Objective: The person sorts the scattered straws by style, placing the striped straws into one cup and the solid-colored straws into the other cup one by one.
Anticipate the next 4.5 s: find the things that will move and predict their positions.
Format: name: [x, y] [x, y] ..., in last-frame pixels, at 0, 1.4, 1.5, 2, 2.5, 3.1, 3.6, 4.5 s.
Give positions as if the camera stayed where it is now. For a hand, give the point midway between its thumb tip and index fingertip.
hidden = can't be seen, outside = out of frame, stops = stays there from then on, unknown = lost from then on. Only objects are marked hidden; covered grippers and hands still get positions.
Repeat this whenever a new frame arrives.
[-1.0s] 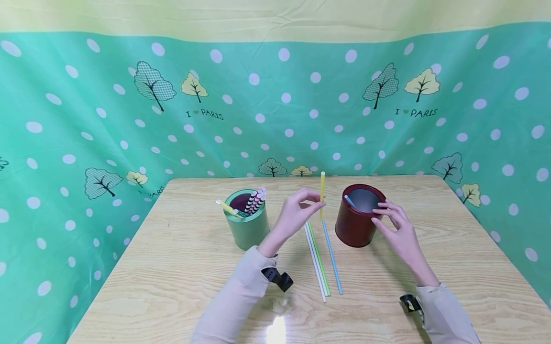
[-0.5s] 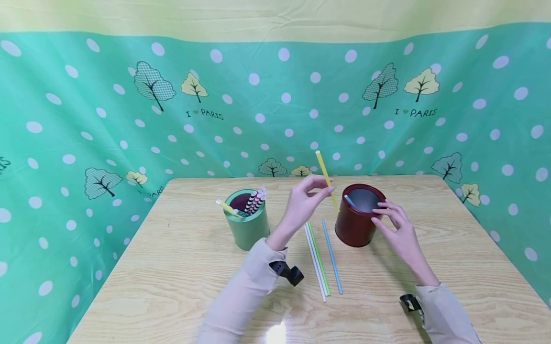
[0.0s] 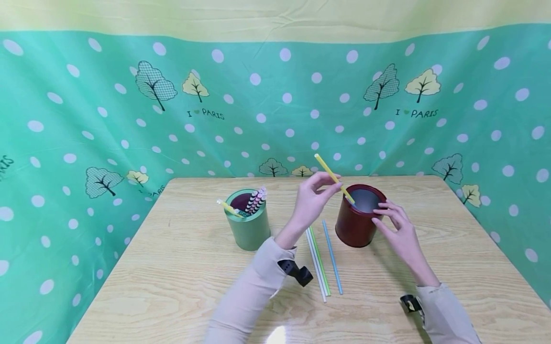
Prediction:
yellow straw: [335, 180] [349, 195] [348, 194] [351, 202] stops
left hand: [338, 182] [351, 197] [351, 197] [342, 198] [330, 213] [323, 232] [316, 245] [312, 257]

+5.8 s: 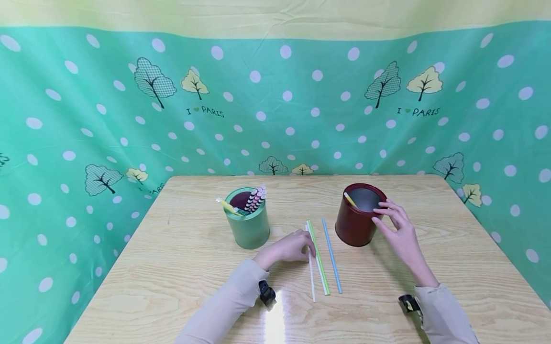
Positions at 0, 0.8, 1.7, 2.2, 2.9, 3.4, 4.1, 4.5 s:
white straw: [311, 263] [308, 263] [309, 262] [312, 256] [322, 239] [322, 223] [323, 207] [325, 197]
left hand: [308, 260] [305, 264] [306, 265] [308, 258] [311, 241] [316, 229] [322, 214] [327, 203]

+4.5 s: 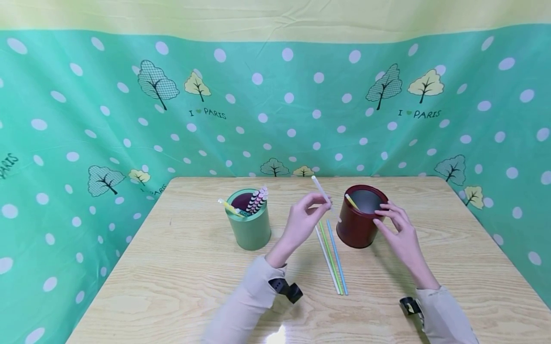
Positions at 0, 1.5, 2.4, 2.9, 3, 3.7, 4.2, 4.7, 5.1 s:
white straw: [326, 198] [353, 195] [352, 202] stops
left hand: [328, 203] [354, 197] [338, 209] [334, 225] [333, 228] [326, 243] [324, 248] [322, 251] [323, 254]

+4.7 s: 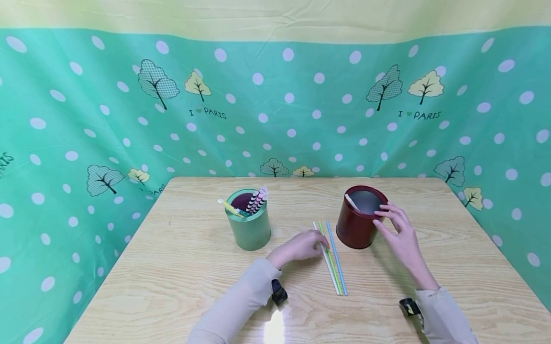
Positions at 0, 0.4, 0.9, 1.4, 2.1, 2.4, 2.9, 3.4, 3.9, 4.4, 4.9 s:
white straw: [326, 258] [327, 258] [324, 258] [324, 259] [324, 259] [324, 259] [324, 259] [325, 259] [332, 250] [331, 232] [328, 215]
left hand: [322, 252] [323, 254] [321, 257] [321, 259] [321, 261] [321, 262] [321, 262] [323, 260] [327, 250] [326, 238] [328, 224]

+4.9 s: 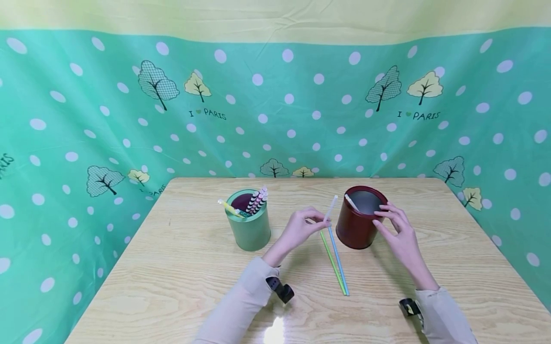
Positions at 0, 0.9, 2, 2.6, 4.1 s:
white straw: [328, 215] [329, 196] [345, 194] [352, 197] [374, 211]
left hand: [327, 224] [336, 205] [352, 197] [357, 204] [337, 222]

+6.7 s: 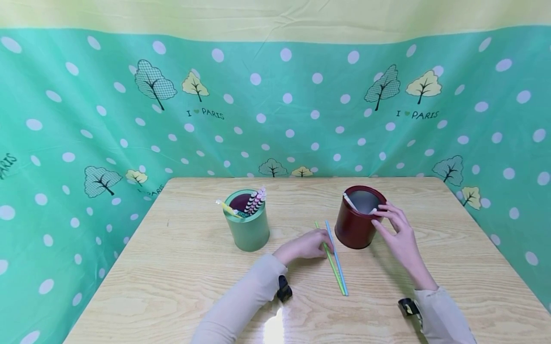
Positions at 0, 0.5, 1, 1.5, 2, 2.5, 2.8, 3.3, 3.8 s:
green straw: [331, 259] [329, 259] [329, 259] [328, 260] [329, 257] [333, 252] [334, 246] [334, 236] [332, 226]
left hand: [327, 256] [325, 259] [325, 259] [325, 259] [326, 256] [328, 250] [329, 245] [330, 237] [330, 228]

